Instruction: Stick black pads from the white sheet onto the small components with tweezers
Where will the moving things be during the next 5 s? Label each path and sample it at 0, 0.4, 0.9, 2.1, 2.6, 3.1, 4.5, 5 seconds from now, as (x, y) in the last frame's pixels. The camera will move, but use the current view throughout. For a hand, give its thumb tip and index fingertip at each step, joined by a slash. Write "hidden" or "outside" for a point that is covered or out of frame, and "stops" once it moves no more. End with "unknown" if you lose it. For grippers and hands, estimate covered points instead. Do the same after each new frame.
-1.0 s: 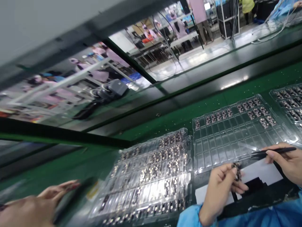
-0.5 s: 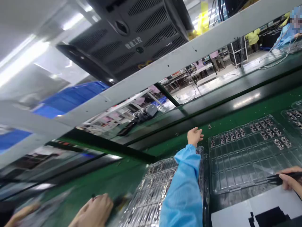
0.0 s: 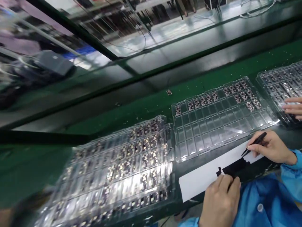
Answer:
black tweezers: (254, 144) (254, 145) (253, 144) (250, 146) (251, 143) (258, 140) (282, 139) (289, 134)
left hand: (236, 185)/(239, 179) (245, 177)/(247, 163) (244, 177)/(246, 163) (238, 173)/(244, 163) unknown
right hand: (247, 147)/(249, 147) (248, 149)/(251, 146) (247, 149)/(249, 146) (245, 151)/(248, 147) (247, 152)/(247, 146) (250, 148)/(252, 145) (279, 136)/(275, 137) (290, 136)/(278, 134)

